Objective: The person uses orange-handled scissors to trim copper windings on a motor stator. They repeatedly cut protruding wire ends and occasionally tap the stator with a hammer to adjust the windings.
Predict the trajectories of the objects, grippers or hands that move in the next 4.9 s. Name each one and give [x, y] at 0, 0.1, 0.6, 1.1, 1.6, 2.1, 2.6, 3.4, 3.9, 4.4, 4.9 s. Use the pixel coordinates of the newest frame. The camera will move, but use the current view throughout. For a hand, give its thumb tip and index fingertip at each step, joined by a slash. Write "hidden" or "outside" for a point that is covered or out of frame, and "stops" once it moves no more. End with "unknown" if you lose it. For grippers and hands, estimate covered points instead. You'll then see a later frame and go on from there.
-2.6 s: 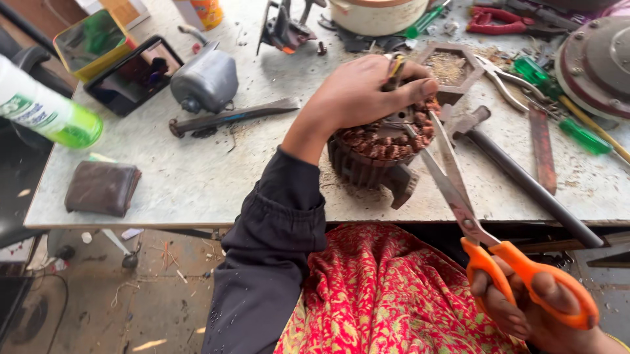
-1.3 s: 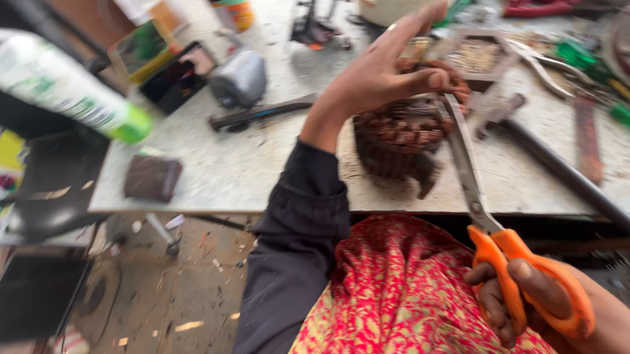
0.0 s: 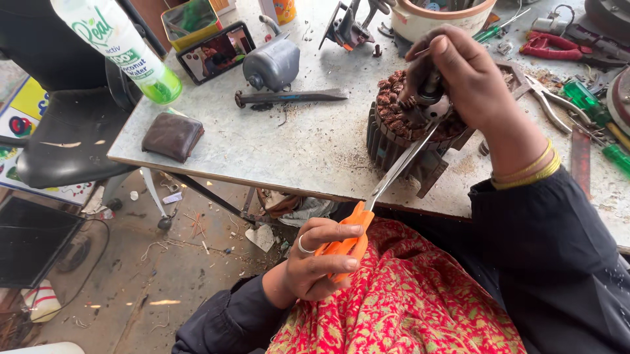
orange-handled scissors: [373, 199] [372, 199] [341, 181] [339, 174] [343, 175] [335, 168] [338, 167] [341, 171] [343, 166] [345, 178] [344, 182]
claw hammer: [484, 148] [484, 148] [484, 148] [484, 148] [484, 148] [484, 148] [484, 148] [586, 163] [453, 152] [465, 148] [510, 131]
left hand: [350, 278]/[355, 262] [347, 288]/[351, 263] [261, 224]/[275, 198] [248, 201]/[266, 175] [268, 206]/[292, 184] [249, 175]/[274, 167] [260, 176]/[275, 171] [279, 184]/[282, 174] [288, 180]/[293, 175] [296, 185]/[300, 180] [296, 192]/[294, 180]
right hand: [435, 42]/[411, 53] [435, 44]/[416, 59] [428, 42]/[415, 60] [431, 40]/[416, 60] [439, 36]/[423, 60] [439, 35]/[421, 58] [509, 113]/[535, 82] [578, 184]/[592, 159] [533, 189]/[555, 141] [517, 180]/[533, 140] [535, 185]/[548, 155]

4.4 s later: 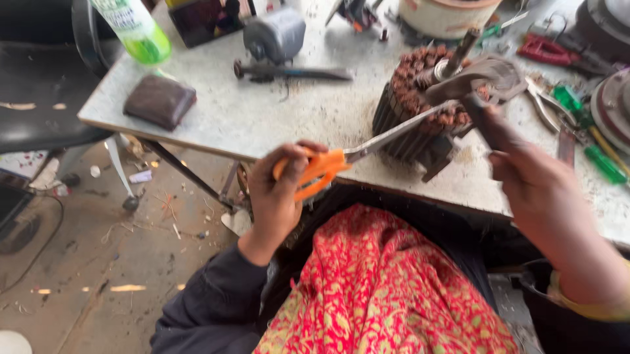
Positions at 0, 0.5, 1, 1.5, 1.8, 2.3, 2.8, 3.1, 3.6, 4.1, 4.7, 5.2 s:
orange-handled scissors: [356, 153] [354, 158] [368, 151] [460, 168] [486, 185] [486, 197] [477, 201] [474, 215] [466, 207] [461, 204] [469, 214] [460, 210]
claw hammer: [489, 126] [525, 116] [535, 81] [528, 161] [542, 177] stops
motor stator with copper windings: [423, 106] [423, 106] [423, 106] [423, 106] [423, 106] [423, 106] [430, 110] [429, 111] [438, 108] [443, 104] [436, 117] [429, 112]
left hand: [304, 157]/[308, 152] [302, 166]/[301, 153] [304, 168]/[315, 157] [480, 299]/[490, 217] [519, 327]/[560, 220] [485, 101]/[452, 10] [484, 69]/[438, 61] [477, 71]/[439, 71] [488, 70]/[473, 56] [497, 60]/[480, 52] [483, 79]/[468, 66] [480, 75]/[463, 55]
right hand: [523, 167]/[542, 129] [534, 175]/[549, 146] [519, 169]/[530, 151] [529, 200]/[527, 189] [534, 262]/[519, 238] [504, 256]/[494, 243] [478, 261]/[476, 257] [482, 271]/[481, 264] [497, 260]/[473, 258] [481, 250]/[458, 255] [499, 254]/[457, 252] [485, 256]/[436, 259]

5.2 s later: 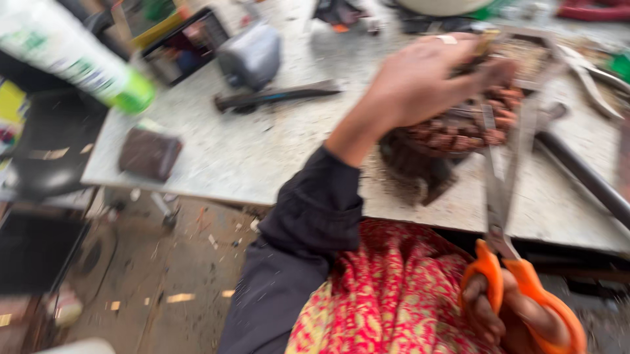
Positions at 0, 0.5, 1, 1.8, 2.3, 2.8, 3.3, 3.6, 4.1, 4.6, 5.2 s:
orange-handled scissors: [498, 236] [474, 233] [523, 231] [503, 226] [513, 226] [508, 227] [503, 219] [507, 214] [497, 233] [489, 243] [476, 243]
claw hammer: [581, 175] [581, 175] [581, 175] [581, 175] [581, 175] [581, 175] [581, 175] [581, 175] [597, 185] outside [629, 206]
motor stator with copper windings: [443, 128] [466, 124] [460, 123] [451, 122] [447, 125] [445, 137] stops
left hand: [503, 84]/[483, 41] [525, 78]/[508, 42] [513, 72]/[502, 39] [510, 75]/[495, 46] [508, 77]/[496, 42] [505, 118]/outside outside [509, 340]/outside outside outside outside
right hand: [532, 301]/[472, 293] [490, 290]/[459, 285] [615, 297]/[528, 311] [532, 294]/[504, 302] [606, 305]/[490, 305] [578, 305]/[496, 302] [562, 286]/[509, 265] [571, 276]/[524, 250] [612, 205]/outside outside [620, 231]/outside

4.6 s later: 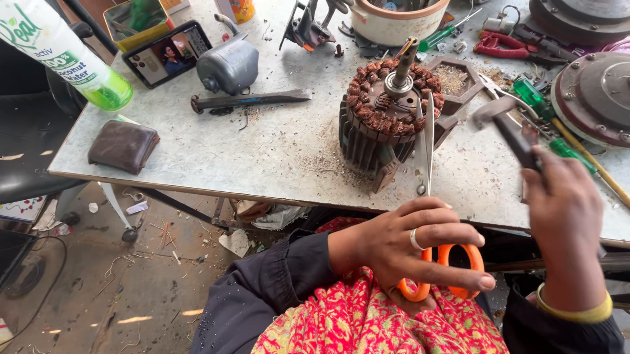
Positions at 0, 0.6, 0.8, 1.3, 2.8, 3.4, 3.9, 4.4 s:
orange-handled scissors: [422, 189] [413, 189] [408, 190] [408, 191] [372, 180] [442, 195] [437, 202] [433, 198]
claw hammer: [527, 155] [512, 165] [586, 178] [567, 204] [513, 174] [505, 176] stops
left hand: [444, 304]/[487, 285] [423, 307]/[460, 286] [416, 310]/[450, 286] [409, 313]/[437, 288] [326, 269]/[312, 207] [465, 334]/[501, 274] [429, 107]/[379, 18] [438, 76]/[408, 51]
right hand: [526, 174]/[538, 154] [512, 190]/[530, 156] [539, 191]/[542, 175] [521, 188]/[526, 163] [501, 181]/[508, 157] [507, 260]/[472, 242] [457, 262]/[437, 249] [449, 250]/[424, 240]

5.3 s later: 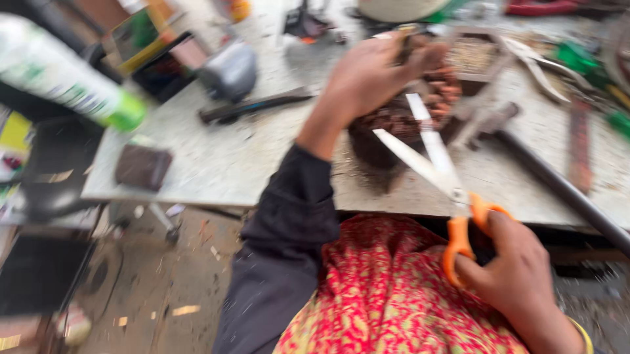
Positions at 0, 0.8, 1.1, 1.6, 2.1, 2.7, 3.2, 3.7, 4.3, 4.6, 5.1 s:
orange-handled scissors: [458, 197] [511, 209] [539, 215] [548, 208] [540, 195] [551, 198] [518, 225] [485, 232] [471, 226] [464, 216] [494, 215]
motor stator with copper windings: [399, 116] [410, 110] [406, 110] [405, 112] [403, 111] [409, 108] [413, 109] [402, 112] [397, 117] [401, 113] [400, 112]
left hand: [436, 66]/[414, 51] [449, 66]/[420, 36] [451, 66]/[423, 50] [440, 68]/[420, 38] [437, 66]/[409, 45] [454, 64]/[425, 40] [452, 63]/[421, 29] [439, 69]/[416, 25] [440, 65]/[424, 52] [445, 60]/[428, 48] [450, 56]/[427, 46]
right hand: [457, 250]/[485, 224] [502, 268]/[523, 254] [513, 271]/[531, 260] [548, 263]/[568, 261] [537, 252]/[566, 238] [521, 257]/[539, 230] [536, 292]/[513, 259] [538, 294]/[488, 277] [531, 283]/[475, 276] [472, 281]/[472, 269] [501, 279]/[531, 259]

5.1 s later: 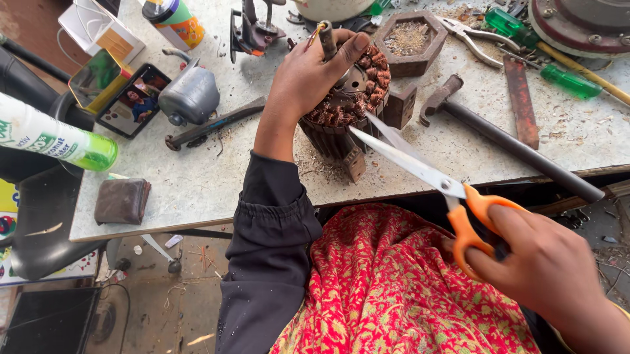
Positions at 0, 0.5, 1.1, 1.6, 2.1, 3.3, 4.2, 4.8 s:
orange-handled scissors: [447, 185] [473, 170] [474, 175] [467, 172] [439, 165] [457, 184] [442, 176] [422, 184]
right hand: [465, 245]/[487, 219] [484, 232]/[524, 208] [488, 240]/[526, 217] [476, 242]/[516, 222] [443, 232]/[486, 217] [481, 254]/[507, 236] [495, 252]/[519, 259] [432, 245]/[452, 235]

